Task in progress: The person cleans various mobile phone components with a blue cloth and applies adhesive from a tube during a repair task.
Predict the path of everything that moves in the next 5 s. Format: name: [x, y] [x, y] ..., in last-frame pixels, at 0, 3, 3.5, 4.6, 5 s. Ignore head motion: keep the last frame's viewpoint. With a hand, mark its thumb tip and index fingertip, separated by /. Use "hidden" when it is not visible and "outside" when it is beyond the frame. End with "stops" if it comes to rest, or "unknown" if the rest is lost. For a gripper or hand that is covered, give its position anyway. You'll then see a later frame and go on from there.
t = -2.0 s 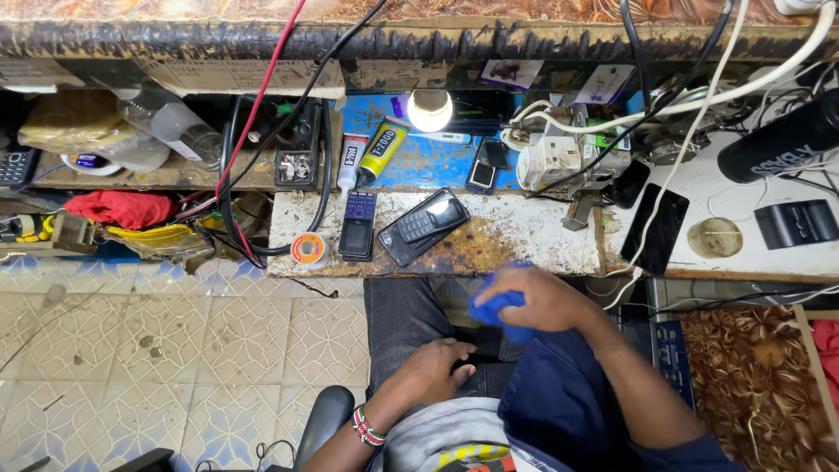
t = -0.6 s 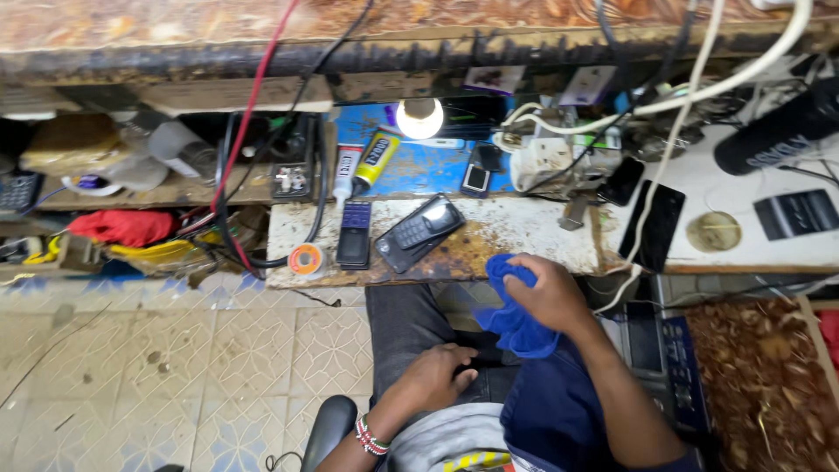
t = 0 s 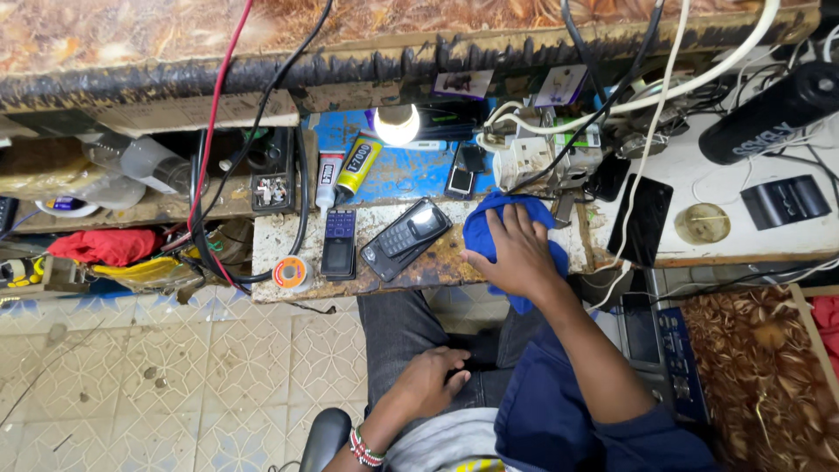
blue cloth: [511, 241] [476, 255] [472, 265] [495, 272] [486, 277]
stacked black phones: [406, 239] [406, 239] [406, 239] [406, 239] [425, 219]
left hand: [466, 372]/[470, 353] [454, 349]/[461, 350] [463, 355]/[472, 345] [433, 303]/[444, 302] [440, 253]/[406, 199]
right hand: [465, 252]/[491, 208] [483, 257]/[486, 227] [482, 264]/[476, 240] [480, 264]/[488, 234] [481, 266]/[487, 236]

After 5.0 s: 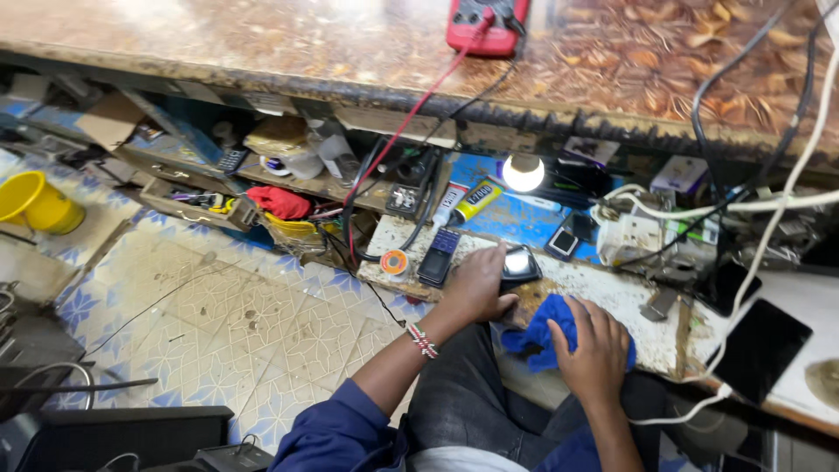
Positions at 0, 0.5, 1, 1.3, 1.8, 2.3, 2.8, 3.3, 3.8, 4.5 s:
blue cloth: [553, 333] [553, 344] [587, 407] [590, 445] [546, 408] [491, 269] [508, 254] [496, 242] [496, 255] [486, 305]
stacked black phones: [515, 265] [520, 270] [577, 286] [604, 289] [591, 302] stops
phone with purple keypad: [439, 256] [439, 256] [439, 256] [439, 256] [439, 256] [439, 256] [439, 256] [439, 256] [439, 256] [442, 239]
left hand: [518, 300]/[504, 242] [522, 295]/[510, 258] [582, 311]/[556, 279] [617, 313]/[580, 280] [547, 294]/[553, 287] [476, 381]/[488, 351] [448, 398]/[453, 375] [437, 382]/[443, 368] [412, 359]/[416, 349] [453, 258]/[427, 228]
right hand: [552, 323]/[567, 298] [565, 333]/[571, 319] [632, 382]/[626, 375] [626, 412]/[619, 407] [581, 365]/[576, 351] [499, 228]/[508, 207] [467, 227]/[470, 231] [403, 198]/[402, 197] [473, 251]/[491, 223] [484, 315]/[476, 308]

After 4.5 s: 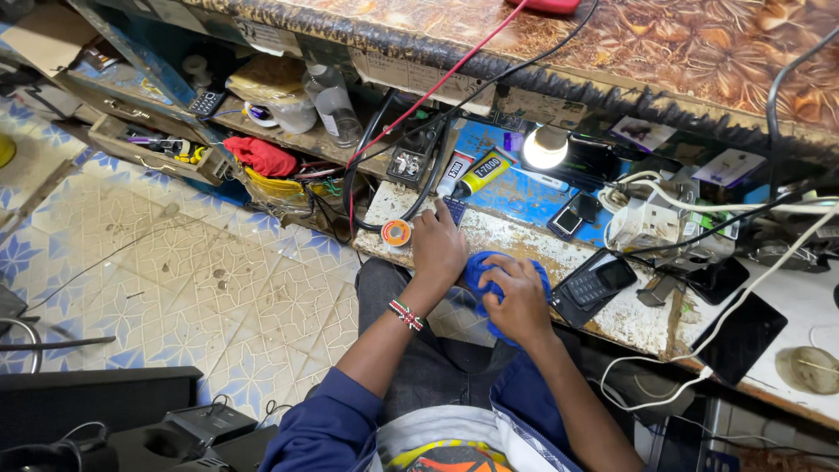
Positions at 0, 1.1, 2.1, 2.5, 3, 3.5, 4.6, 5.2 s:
blue cloth: [498, 286] [478, 243] [466, 263] [473, 257] [457, 261] [491, 246] [516, 219] [484, 261]
phone with purple keypad: [451, 212] [417, 305] [406, 309] [403, 308] stops
left hand: [461, 234]/[436, 200] [425, 323]/[408, 285] [413, 326]/[399, 293] [410, 325]/[395, 292] [411, 324]/[396, 292] [411, 324]/[397, 291] [409, 324]/[401, 294] [404, 321]/[397, 293]
right hand: [491, 295]/[485, 288] [475, 253]/[462, 238] [456, 273]/[442, 250] [476, 243]/[466, 221] [446, 270]/[431, 256] [469, 238]/[469, 209] [487, 200]/[507, 177] [459, 248]/[477, 232]

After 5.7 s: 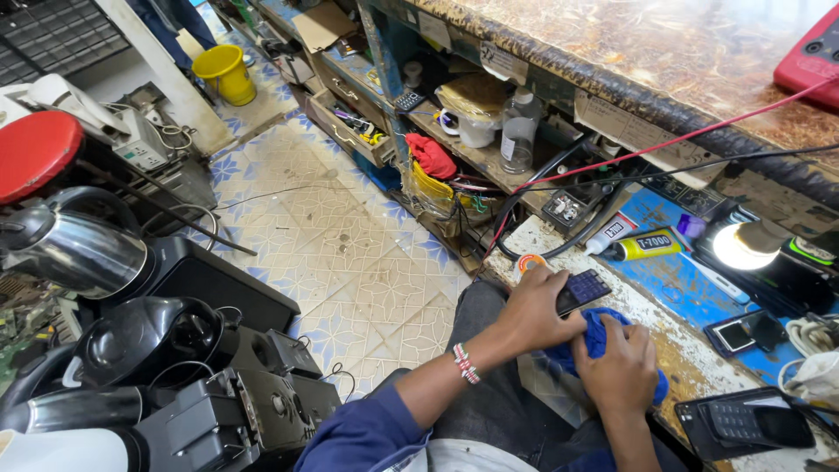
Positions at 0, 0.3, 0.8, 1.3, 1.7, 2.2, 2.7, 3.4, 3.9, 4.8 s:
blue cloth: [600, 346] [599, 355] [593, 369] [601, 367] [606, 370] [621, 378] [619, 355] [590, 374] [612, 379] [598, 368]
phone with purple keypad: [579, 291] [596, 288] [604, 293] [612, 297] stops
yellow T-7000 glue tube: [645, 245] [645, 245] [645, 245] [666, 243] [679, 254] [601, 312] [613, 317] [590, 320] [570, 345] [558, 386]
left hand: [582, 317]/[566, 274] [594, 308]/[585, 276] [593, 312]/[595, 263] [647, 272]/[650, 238] [680, 278]/[658, 244] [608, 327]/[610, 301] [588, 313]/[609, 328] [571, 319]/[593, 325] [567, 315]/[578, 322] [579, 329]/[604, 324]
right hand: [582, 334]/[603, 317] [585, 342]/[603, 318] [586, 354]/[601, 340] [597, 351]/[611, 339] [602, 351]/[615, 339] [626, 347]/[629, 336] [599, 366]/[612, 338] [574, 388]/[579, 355] [599, 397]/[630, 343] [565, 381]/[601, 341]

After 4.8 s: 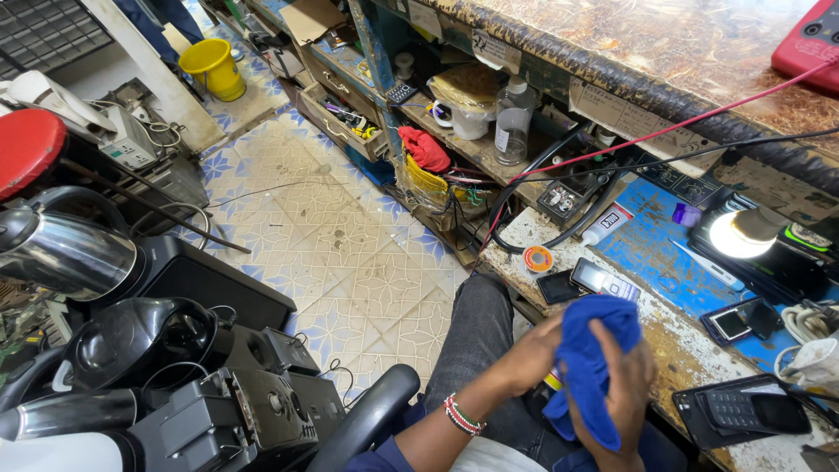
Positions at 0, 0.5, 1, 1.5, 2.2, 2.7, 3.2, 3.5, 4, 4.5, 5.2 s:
blue cloth: [595, 354] [607, 345] [574, 416] [589, 397] [585, 451] [591, 453] [572, 433] [573, 438] [574, 440] [706, 304] [616, 291]
phone with purple keypad: [604, 282] [604, 282] [604, 282] [604, 282] [604, 282] [604, 282] [612, 289] [619, 278] [591, 279] [600, 262] [515, 317]
yellow T-7000 glue tube: [556, 374] [569, 335] [542, 302] [560, 310] [630, 345] [721, 368] [693, 370] stops
left hand: [576, 316]/[601, 310] [572, 330]/[590, 329] [532, 288]/[555, 284] [573, 320]/[578, 312] [632, 368]/[642, 326] [701, 390]/[720, 351] [601, 301]/[610, 272] [615, 297]/[609, 265] [591, 302]/[574, 268] [609, 286]/[579, 253] [524, 339]/[503, 306]
right hand: [563, 369]/[598, 327] [573, 357]/[613, 317] [552, 412]/[565, 374] [541, 405]/[598, 368] [564, 451]/[575, 430] [568, 448]/[569, 424] [544, 431]/[547, 404] [553, 437]/[556, 418] [556, 433]/[558, 421] [671, 292]/[685, 285] [622, 326]/[603, 299]

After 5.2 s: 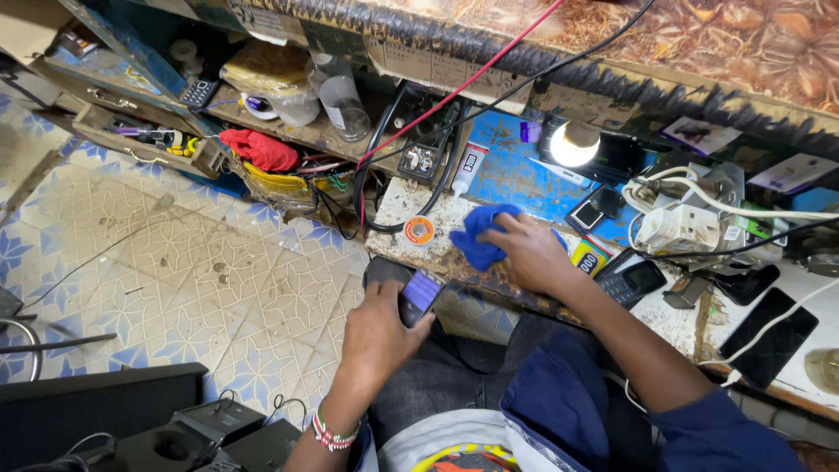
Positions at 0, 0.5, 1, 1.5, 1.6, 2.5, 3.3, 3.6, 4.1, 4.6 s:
blue cloth: [493, 236] [472, 244] [483, 250] [483, 250] [483, 250] [462, 262] [490, 233] [491, 245] stops
phone with purple keypad: [417, 298] [404, 338] stops
small white glue tube: [468, 168] [468, 168] [471, 155] [536, 180] [542, 182] [547, 194] stops
left hand: [431, 319]/[400, 293] [418, 357]/[393, 339] [416, 353]/[393, 333] [420, 355]/[395, 334] stops
right hand: [510, 260]/[486, 243] [477, 273]/[459, 246] [456, 189]/[463, 157] [549, 210]/[537, 181] [565, 216]/[549, 190] [479, 271]/[475, 237] [515, 229]/[514, 212] [506, 223]/[504, 204] [496, 225]/[496, 202] [499, 207]/[496, 203]

